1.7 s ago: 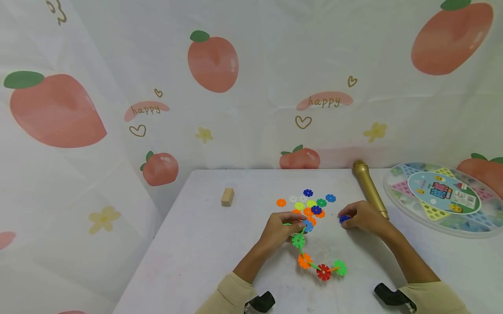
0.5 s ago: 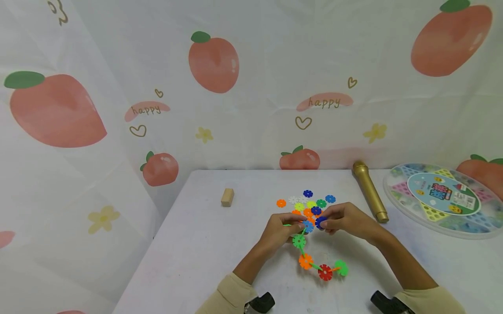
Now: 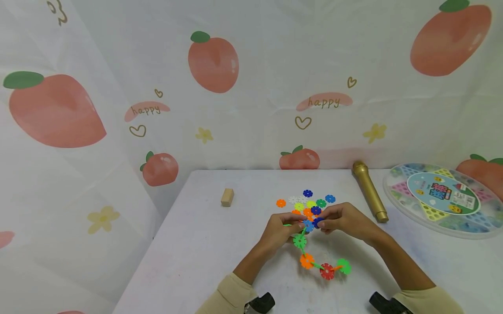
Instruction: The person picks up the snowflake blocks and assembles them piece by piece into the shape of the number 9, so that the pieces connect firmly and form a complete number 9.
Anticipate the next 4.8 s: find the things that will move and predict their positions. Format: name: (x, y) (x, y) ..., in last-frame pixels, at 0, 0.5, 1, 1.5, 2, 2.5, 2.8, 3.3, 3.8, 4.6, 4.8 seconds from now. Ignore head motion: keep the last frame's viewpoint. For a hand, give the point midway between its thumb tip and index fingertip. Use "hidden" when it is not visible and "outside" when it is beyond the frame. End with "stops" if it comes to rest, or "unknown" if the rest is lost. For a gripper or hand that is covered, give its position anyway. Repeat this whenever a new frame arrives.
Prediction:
multicolored snowflake block chain: (307, 261) (307, 261) (307, 263) (306, 264) (308, 265) (315, 268) (311, 268) (311, 272) (311, 269) (308, 267) (308, 266)
dark blue snowflake block: (317, 223) (316, 222) (315, 225) (314, 225) (314, 227) (315, 226) (312, 226) (310, 228) (306, 226) stops
right hand: (316, 226) (315, 225) (315, 228) (314, 230) (314, 231) (315, 228) (314, 230) (311, 231) (320, 219) (326, 199) (327, 198)

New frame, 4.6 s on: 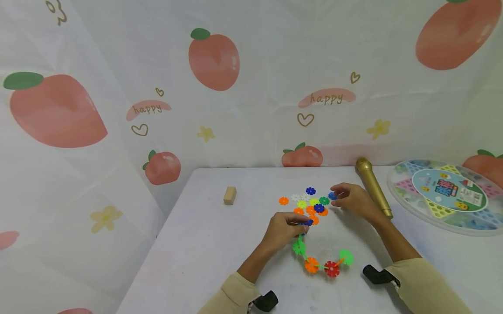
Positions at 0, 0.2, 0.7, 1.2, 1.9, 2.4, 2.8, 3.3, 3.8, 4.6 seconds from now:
light blue snowflake block: (333, 195) (333, 195) (332, 196) (335, 199) (328, 212) (320, 218) (318, 221) (318, 223) (318, 225) (316, 227)
right hand: (329, 197) (330, 196) (329, 198) (332, 203) (325, 214) (317, 217) (316, 220) (315, 222) stops

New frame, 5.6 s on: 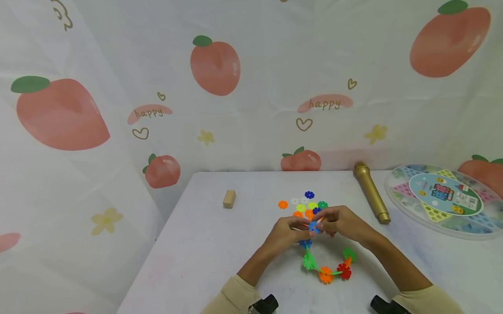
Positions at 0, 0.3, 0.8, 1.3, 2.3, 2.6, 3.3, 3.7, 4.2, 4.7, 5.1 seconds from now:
dark blue snowflake block: (316, 210) (316, 210) (316, 210) (316, 210) (316, 210) (318, 211) (319, 215) (320, 218) (319, 219) stops
right hand: (313, 226) (312, 227) (314, 223) (324, 214) (319, 211) (317, 212) (319, 216) (319, 220) stops

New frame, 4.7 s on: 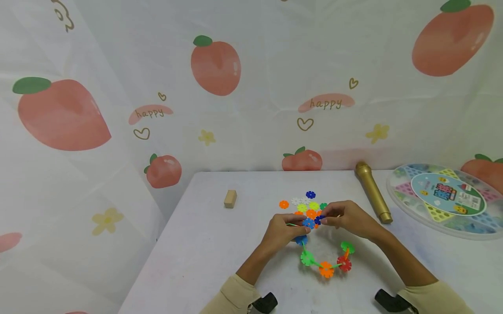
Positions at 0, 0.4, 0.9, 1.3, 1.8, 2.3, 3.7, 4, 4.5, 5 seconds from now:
multicolored snowflake block chain: (316, 264) (317, 263) (319, 265) (320, 266) (319, 270) (319, 276) (317, 271) stops
dark blue snowflake block: (319, 220) (318, 221) (316, 222) (317, 223) (316, 225) (313, 227) (307, 226) stops
right hand: (320, 223) (318, 224) (318, 226) (318, 226) (317, 229) (314, 233) (325, 210) (324, 208) (322, 208) (328, 211)

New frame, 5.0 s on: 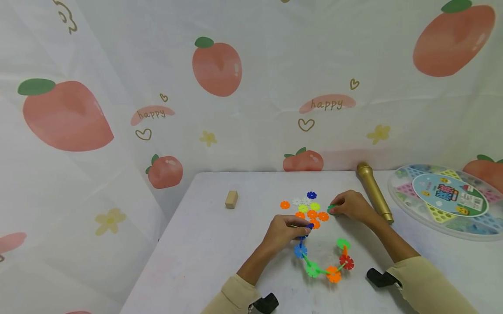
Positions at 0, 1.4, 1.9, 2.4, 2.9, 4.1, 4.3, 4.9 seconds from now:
dark green snowflake block: (331, 208) (318, 223) (317, 225) stops
right hand: (329, 211) (317, 222) (316, 224) (315, 225) (315, 227) (316, 229) (317, 230) (316, 225)

